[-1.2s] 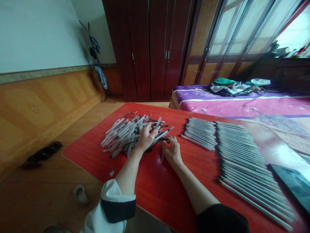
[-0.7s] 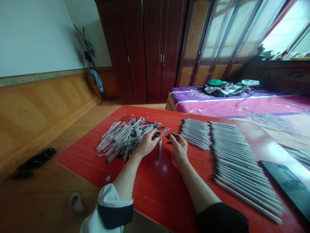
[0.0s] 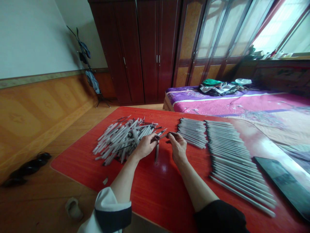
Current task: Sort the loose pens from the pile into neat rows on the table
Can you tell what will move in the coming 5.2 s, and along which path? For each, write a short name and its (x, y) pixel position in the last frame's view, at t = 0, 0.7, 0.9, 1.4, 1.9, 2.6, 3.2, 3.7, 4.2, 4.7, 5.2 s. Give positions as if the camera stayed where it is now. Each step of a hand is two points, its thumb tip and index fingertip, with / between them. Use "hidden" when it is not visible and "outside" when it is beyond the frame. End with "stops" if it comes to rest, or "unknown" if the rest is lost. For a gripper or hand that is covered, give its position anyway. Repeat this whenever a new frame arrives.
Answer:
right hand: (169, 134)/(169, 133) (169, 134)/(169, 134) (168, 135)/(168, 134) (165, 136)/(164, 135) (165, 136)/(163, 137) (165, 134)/(163, 136) (163, 135)/(163, 139) (165, 135)/(163, 134) (163, 135)/(162, 137) stops

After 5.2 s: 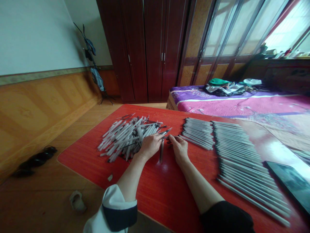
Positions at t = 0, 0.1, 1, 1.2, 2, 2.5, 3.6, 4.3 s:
gray pen with black tip: (164, 133) (164, 133) (134, 122) (116, 123) (121, 123) (134, 123) (155, 132) (158, 133)
left hand: (162, 140)/(166, 137) (162, 139)/(166, 137) (136, 123)/(137, 119) (118, 124)/(119, 122) (123, 123)/(125, 122) (140, 123)/(139, 122) (150, 125)/(147, 125) (154, 127)/(151, 127)
right hand: (170, 135)/(168, 138) (171, 134)/(168, 136) (170, 134)/(169, 137) (169, 136)/(168, 138) (155, 134)/(156, 135) (163, 135)/(164, 135) (166, 140)/(168, 138) (167, 140)/(166, 139)

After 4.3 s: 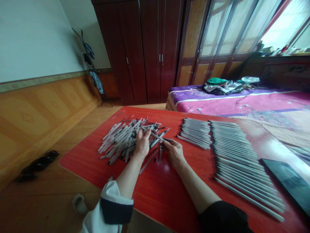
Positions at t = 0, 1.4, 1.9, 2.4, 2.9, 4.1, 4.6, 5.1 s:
gray pen with black tip: (155, 135) hidden (189, 141) (192, 145) stops
left hand: (151, 129)/(149, 129) (119, 118)/(120, 118) (125, 121)/(124, 122) (130, 124)/(129, 124) (130, 127)/(132, 126) (151, 129)/(150, 126) (153, 155)/(149, 135) (147, 145)/(146, 134)

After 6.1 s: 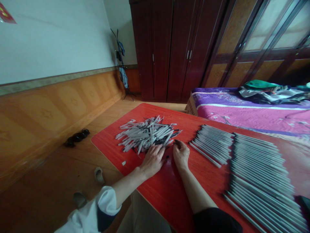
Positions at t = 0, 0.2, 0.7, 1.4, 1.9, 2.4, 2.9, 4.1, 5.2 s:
gray pen barrel: (168, 138) (172, 139) (175, 141) (174, 141) (173, 138) (165, 149) stops
left hand: (166, 158)/(167, 148) (167, 158)/(171, 149) (171, 156)/(172, 145) (169, 150)/(168, 147) (168, 136)/(169, 134) (169, 139)/(172, 137) (163, 132)/(164, 130) (166, 136)/(167, 135) (165, 134)/(167, 132)
right hand: (177, 145)/(174, 140) (177, 145)/(175, 140) (179, 144)/(178, 139) (175, 141)/(175, 139) (176, 143)/(176, 139) (175, 139)/(177, 135) (179, 147)/(173, 141) (191, 130)/(190, 130) (173, 156)/(173, 158)

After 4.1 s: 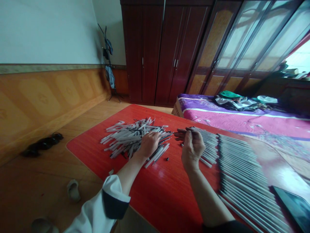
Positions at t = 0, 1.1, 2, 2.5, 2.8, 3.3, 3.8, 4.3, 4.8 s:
gray pen with black tip: (160, 131) (160, 133) (163, 136) stops
right hand: (189, 131)/(187, 131) (168, 159)/(168, 161) (174, 133)/(174, 132) stops

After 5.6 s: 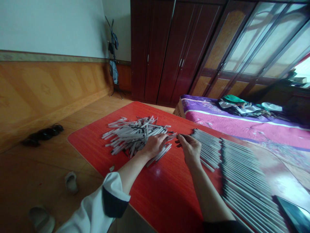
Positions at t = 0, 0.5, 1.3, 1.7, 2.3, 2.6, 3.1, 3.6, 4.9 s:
gray pen with black tip: (170, 137) (170, 136) (170, 136) (170, 136) (164, 129) (161, 127) (161, 128) (160, 129) (165, 138)
left hand: (169, 140)/(170, 139) (168, 140)/(170, 138) (168, 140)/(169, 138) (168, 140)/(170, 139) (162, 133)/(164, 131) (159, 131)/(160, 129) (160, 132)/(161, 129) (159, 132)/(160, 129) (168, 133)/(165, 134)
right hand: (178, 135)/(177, 135) (180, 134)/(178, 135) (180, 135)/(178, 136) (179, 135)/(178, 136) (179, 128)/(177, 128) (169, 126)/(167, 124) (170, 127)/(168, 127) (176, 134)/(173, 131) (171, 152)/(168, 154)

